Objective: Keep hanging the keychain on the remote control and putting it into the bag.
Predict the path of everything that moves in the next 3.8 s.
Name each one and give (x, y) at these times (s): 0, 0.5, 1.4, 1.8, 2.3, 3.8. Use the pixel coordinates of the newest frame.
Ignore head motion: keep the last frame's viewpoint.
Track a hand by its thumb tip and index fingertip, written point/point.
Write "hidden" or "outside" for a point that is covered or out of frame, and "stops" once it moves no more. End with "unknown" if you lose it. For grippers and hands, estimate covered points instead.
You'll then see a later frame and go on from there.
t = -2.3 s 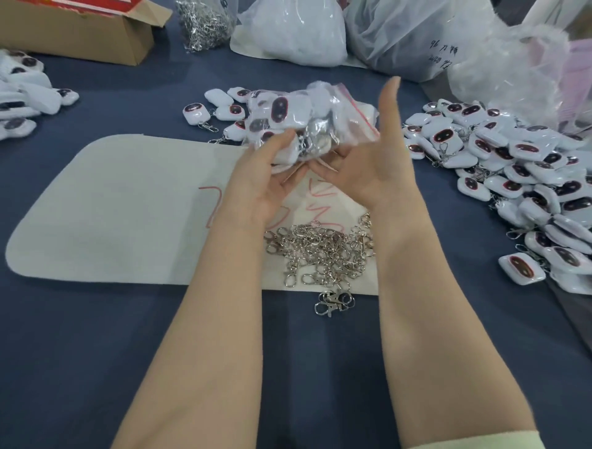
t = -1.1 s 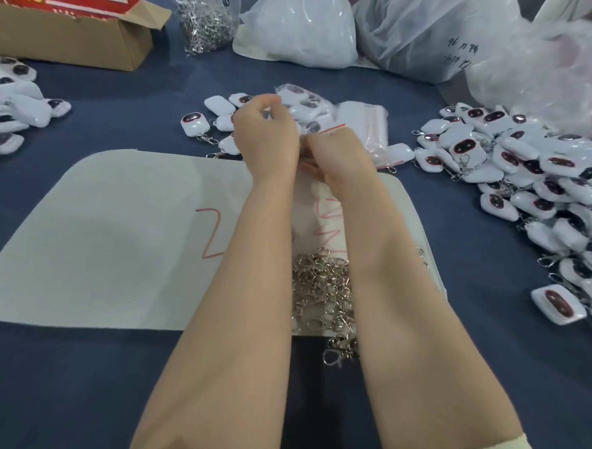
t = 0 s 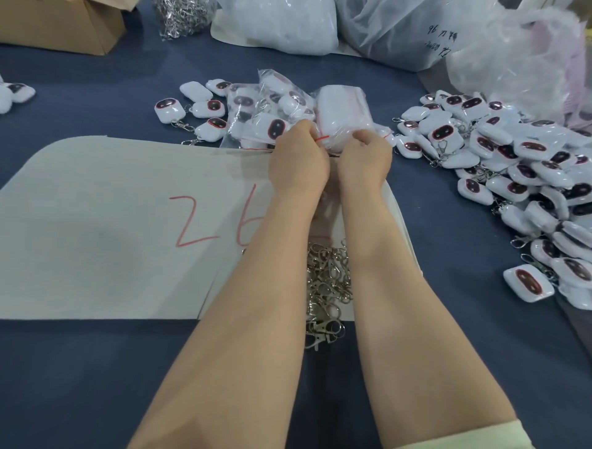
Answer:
clear zip bag with red seal: hidden hidden (357, 129) (364, 88) (307, 137) (270, 118)
left hand: (310, 138)/(316, 137) (348, 136)/(338, 123) (346, 132)/(356, 144) (317, 126)/(333, 134) (250, 158)/(247, 156) (272, 148)/(277, 145)
right hand: (360, 147)/(345, 139) (356, 144)/(350, 148) (371, 137)/(359, 143) (379, 88)/(379, 73) (354, 149)/(351, 148) (312, 133)/(324, 150)

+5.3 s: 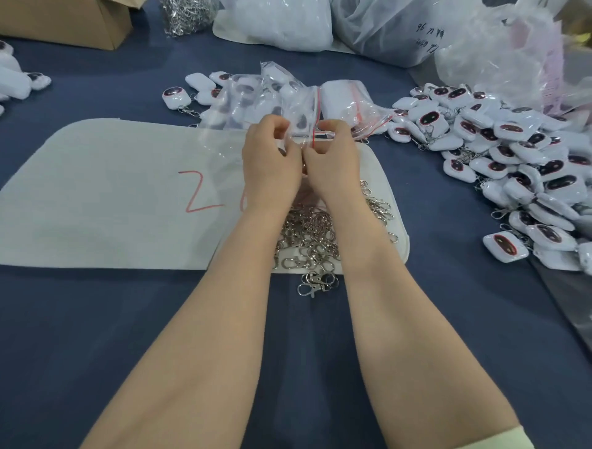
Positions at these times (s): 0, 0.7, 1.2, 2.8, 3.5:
clear zip bag with red seal: (254, 120) (247, 112) (287, 70) (238, 90) (242, 200)
left hand: (285, 137)/(286, 122) (300, 138)/(304, 128) (279, 98)/(209, 107) (280, 98)/(292, 115) (340, 133)/(338, 153)
right hand: (306, 149)/(315, 127) (312, 114)/(298, 155) (382, 103)/(333, 93) (307, 110)/(284, 125) (350, 146)/(341, 164)

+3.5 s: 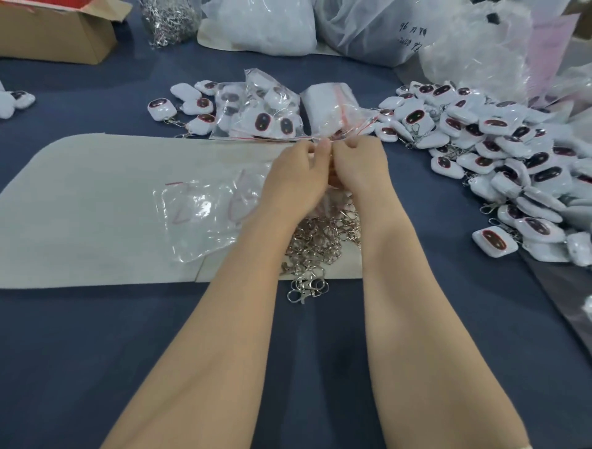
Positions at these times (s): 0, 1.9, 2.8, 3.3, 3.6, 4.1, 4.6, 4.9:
clear zip bag with red seal: (231, 208) (242, 201) (242, 201) (228, 201) (220, 195) (221, 195) (222, 186) (222, 186)
bunch of white keychain remotes: hidden (434, 129) (396, 151) (386, 172) stops
white remote with keychain: hidden hidden hidden (350, 137) (371, 138) (367, 145) (297, 137) (304, 137)
left hand: (324, 137)/(325, 157) (408, 122)/(402, 126) (365, 79)/(380, 80) (319, 172)/(281, 160) (300, 167)/(273, 165) (295, 168)/(279, 170) (285, 141)/(285, 137) (294, 144)/(292, 138)
right hand: (336, 149)/(328, 167) (437, 119)/(433, 137) (417, 115)/(397, 115) (361, 139)/(352, 130) (327, 169)/(348, 156) (362, 143)/(366, 126) (294, 149)/(291, 138) (304, 142)/(301, 136)

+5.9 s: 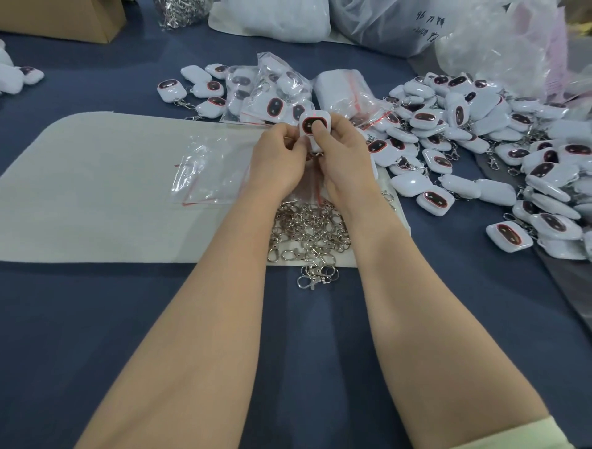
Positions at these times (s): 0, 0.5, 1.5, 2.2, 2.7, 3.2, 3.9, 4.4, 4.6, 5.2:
white remote with keychain: (314, 127) (319, 128) (320, 129) (313, 127) (310, 127) (319, 129) (312, 128) (341, 117) (361, 113) (310, 122)
left hand: (305, 133)/(308, 138) (307, 137)/(310, 136) (306, 138)/(308, 138) (300, 134)/(303, 136) (295, 139)/(305, 139) (300, 141)/(308, 136) (296, 138)/(302, 136) (304, 127)/(297, 114) (316, 155)/(284, 141) (284, 141)/(289, 144)
right hand: (309, 129)/(306, 125) (303, 134)/(311, 127) (305, 133)/(310, 126) (309, 136)/(304, 127) (303, 145)/(303, 124) (305, 135)/(308, 126) (305, 151)/(307, 126) (333, 128)/(338, 112) (348, 124)/(357, 113) (305, 129)/(325, 121)

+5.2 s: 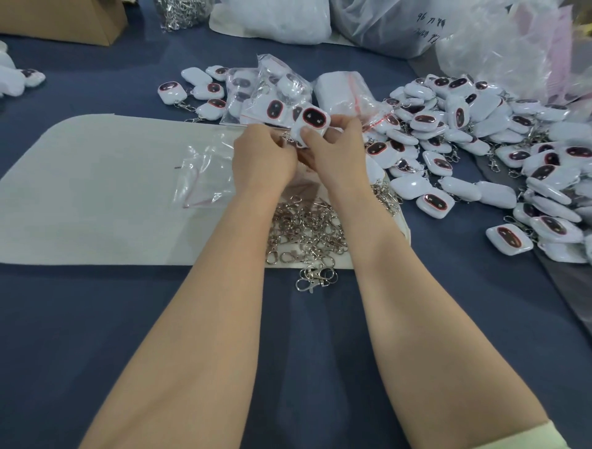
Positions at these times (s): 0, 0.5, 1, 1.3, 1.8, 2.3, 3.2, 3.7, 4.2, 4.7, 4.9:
clear zip bag with red seal: (227, 174) (220, 141) (225, 134) (228, 113) (281, 71) (282, 85) (314, 119) (310, 114) (226, 157) stops
white remote with keychain: (310, 124) (307, 139) (302, 133) (299, 129) (291, 120) (295, 132) hidden hidden (175, 167) (182, 166) (182, 166)
white remote with keychain: hidden hidden hidden hidden hidden hidden hidden hidden (348, 148) (336, 140) (330, 144)
left hand: (283, 144)/(289, 146) (277, 117)/(281, 119) (289, 115)/(290, 122) (286, 109)/(289, 115) (266, 60)/(265, 69) (222, 103)/(227, 103) (320, 152)/(319, 153) (295, 147)/(284, 136) (287, 114)/(289, 109) (300, 154)/(285, 134) (305, 141)/(293, 126)
right hand: (305, 131)/(325, 124) (287, 139)/(301, 136) (296, 141)/(289, 138) (290, 142)/(278, 150) (306, 54)/(285, 95) (319, 55)/(309, 75) (366, 133)/(362, 117) (363, 128)/(356, 116) (296, 153)/(290, 169) (330, 156)/(337, 131) (330, 146)/(336, 135)

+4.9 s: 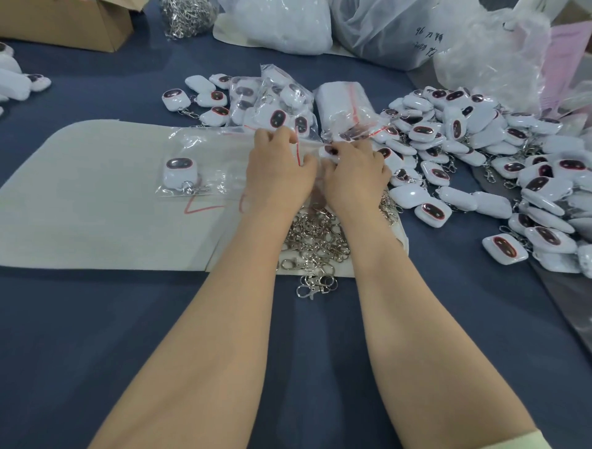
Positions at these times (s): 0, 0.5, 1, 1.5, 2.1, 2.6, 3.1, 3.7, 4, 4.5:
white remote with keychain: (331, 153) (291, 128) (299, 134) (302, 135) (300, 137) (304, 138) (303, 136) (322, 138) (326, 141) (320, 143)
left hand: (307, 150)/(295, 135) (293, 126)/(306, 143) (293, 130)/(301, 138) (293, 134)/(309, 134) (291, 133)/(302, 141) (291, 137)/(307, 145) (288, 135)/(304, 132) (295, 139)/(308, 127) (286, 143)/(302, 135) (286, 138)/(292, 130)
right hand: (331, 155)/(336, 144) (296, 135)/(293, 121) (305, 138)/(304, 132) (308, 137)/(304, 133) (314, 138)/(300, 132) (307, 140)/(304, 136) (299, 155)/(304, 134) (312, 134)/(317, 133) (315, 135)/(309, 135) (319, 134)/(307, 133)

